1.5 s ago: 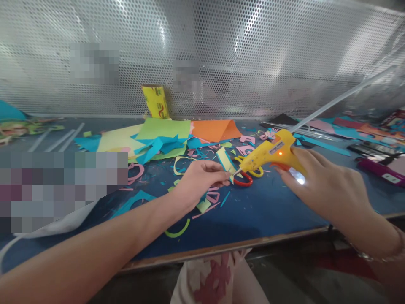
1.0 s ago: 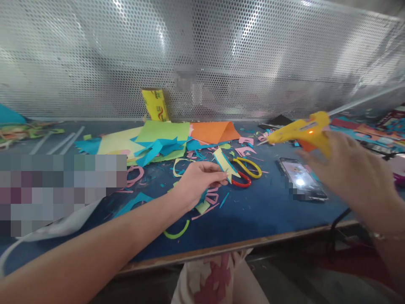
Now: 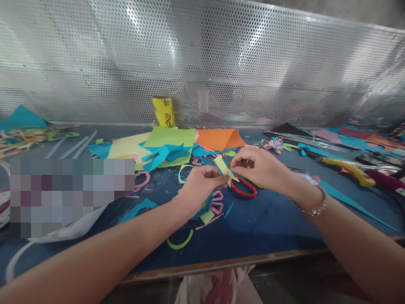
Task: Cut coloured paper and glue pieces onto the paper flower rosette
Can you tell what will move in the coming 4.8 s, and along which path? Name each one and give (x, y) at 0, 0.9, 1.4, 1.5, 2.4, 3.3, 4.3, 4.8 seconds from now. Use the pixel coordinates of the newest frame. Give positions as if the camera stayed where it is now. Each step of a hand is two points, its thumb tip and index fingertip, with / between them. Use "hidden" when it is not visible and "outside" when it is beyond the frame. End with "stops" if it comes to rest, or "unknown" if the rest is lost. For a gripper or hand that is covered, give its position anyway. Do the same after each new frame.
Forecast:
pale yellow and blue notched paper ribbon: (225, 169) (227, 166) (225, 181) (224, 181) (222, 170) (220, 173) (223, 175) (224, 175)
left hand: (234, 178)/(227, 182) (234, 178)/(229, 180) (226, 166)/(224, 174) (224, 170)/(221, 175) (218, 166)/(224, 167) (223, 170)/(226, 167) (226, 171)/(220, 178) (228, 173)/(222, 179)
right hand: (236, 168)/(234, 171) (233, 169)/(234, 172) (235, 167)/(236, 172) (237, 168)/(237, 171) (241, 163)/(242, 166) (235, 179)/(236, 181) (233, 183)/(233, 186) (233, 184)/(231, 187)

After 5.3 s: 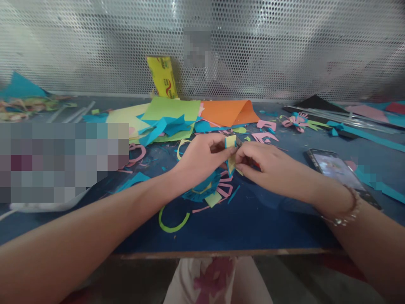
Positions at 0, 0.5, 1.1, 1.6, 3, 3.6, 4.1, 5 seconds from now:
pale yellow and blue notched paper ribbon: (231, 153) (230, 152) (236, 145) (235, 145) (208, 123) (192, 113) (199, 117) (199, 117)
scissors with red and yellow handles: (253, 158) (253, 158) (253, 158) (253, 158) (248, 153) (250, 142) stops
left hand: (237, 149)/(229, 157) (238, 148)/(236, 156) (243, 165)/(249, 144) (241, 168)/(247, 145) (212, 128)/(205, 130) (197, 118)/(189, 116) (202, 121)/(196, 119) (202, 123)/(197, 122)
right hand: (242, 166)/(240, 169) (242, 165)/(240, 166) (244, 157)/(243, 160) (245, 157)/(243, 160) (257, 166)/(258, 157) (247, 159)/(254, 136) (248, 156)/(252, 140) (250, 155)/(252, 144)

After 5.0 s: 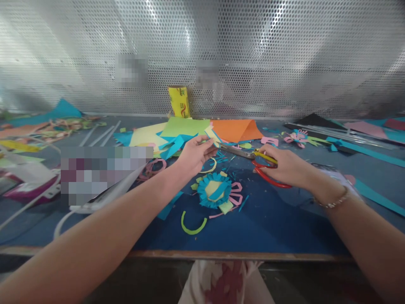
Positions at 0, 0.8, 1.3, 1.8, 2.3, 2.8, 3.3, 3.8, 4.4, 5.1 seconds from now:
pale yellow and blue notched paper ribbon: (213, 137) (213, 137) (213, 137) (214, 138) (216, 140) (216, 141) (217, 141) (218, 142) (219, 143) (223, 146)
scissors with red and yellow handles: (255, 159) (256, 159) (257, 160) (256, 159) (256, 158) (256, 158) (257, 158) (256, 158) (261, 148) (273, 163)
left hand: (215, 141)/(211, 140) (214, 141)/(210, 140) (215, 142)/(213, 140) (216, 143)/(214, 142) (215, 143)/(218, 142) (213, 144)/(214, 142) (215, 144)/(217, 142) (214, 148)/(215, 144) (214, 145)/(215, 145) (232, 153)/(225, 149)
right hand: (256, 168)/(257, 158) (258, 168)/(260, 160) (256, 170)/(262, 155) (258, 168)/(262, 155) (256, 168)/(260, 156) (258, 167)/(261, 154) (258, 169)/(260, 151) (259, 168)/(260, 154) (262, 159)/(266, 148) (273, 156)/(278, 154)

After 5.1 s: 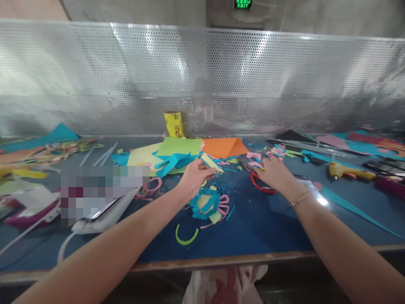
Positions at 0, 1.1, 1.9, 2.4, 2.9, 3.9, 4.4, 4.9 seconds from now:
yellow hot glue gun: (346, 172) (346, 172) (346, 172) (346, 172) (346, 172) (346, 172) (336, 169) (344, 160)
pale yellow and blue notched paper ribbon: (211, 164) (231, 169) (232, 168) (233, 167) (238, 163) (226, 175) (215, 168) (224, 177)
left hand: (219, 169)/(213, 167) (229, 183)/(226, 183) (229, 177)/(227, 183) (228, 181)/(228, 186) (224, 177)/(222, 180) (229, 179)/(224, 178) (219, 168)/(213, 174) (224, 176)/(220, 183)
right hand: (255, 169)/(260, 167) (231, 170)/(235, 175) (232, 168)/(236, 174) (232, 169)/(236, 173) (238, 164)/(241, 168) (224, 183)/(228, 179) (344, 158)/(342, 160) (345, 160)/(352, 161)

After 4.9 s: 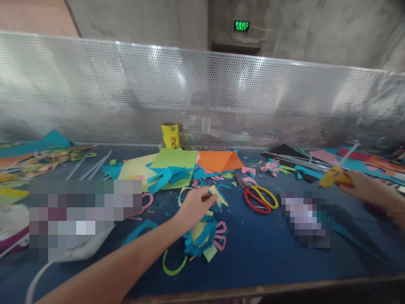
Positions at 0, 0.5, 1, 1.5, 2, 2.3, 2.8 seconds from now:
yellow hot glue gun: (335, 178) (309, 190) (258, 210) (254, 210) stops
pale yellow and blue notched paper ribbon: (218, 197) (230, 216) (224, 219) stops
left hand: (218, 196)/(213, 203) (228, 215)/(222, 223) (221, 215)/(216, 220) stops
right hand: (336, 179)/(343, 181) (309, 209)/(323, 207) (264, 223)/(269, 212) (261, 224)/(266, 216) (261, 225)/(267, 214) stops

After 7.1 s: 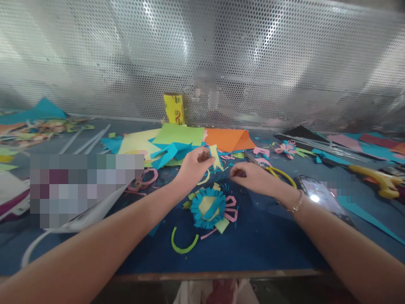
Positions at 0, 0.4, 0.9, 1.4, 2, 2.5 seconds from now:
right hand: (234, 179)/(231, 180) (231, 184)/(230, 189) (236, 180)/(232, 185) (230, 185)/(230, 190) (239, 178)/(232, 182) (228, 186)/(226, 189)

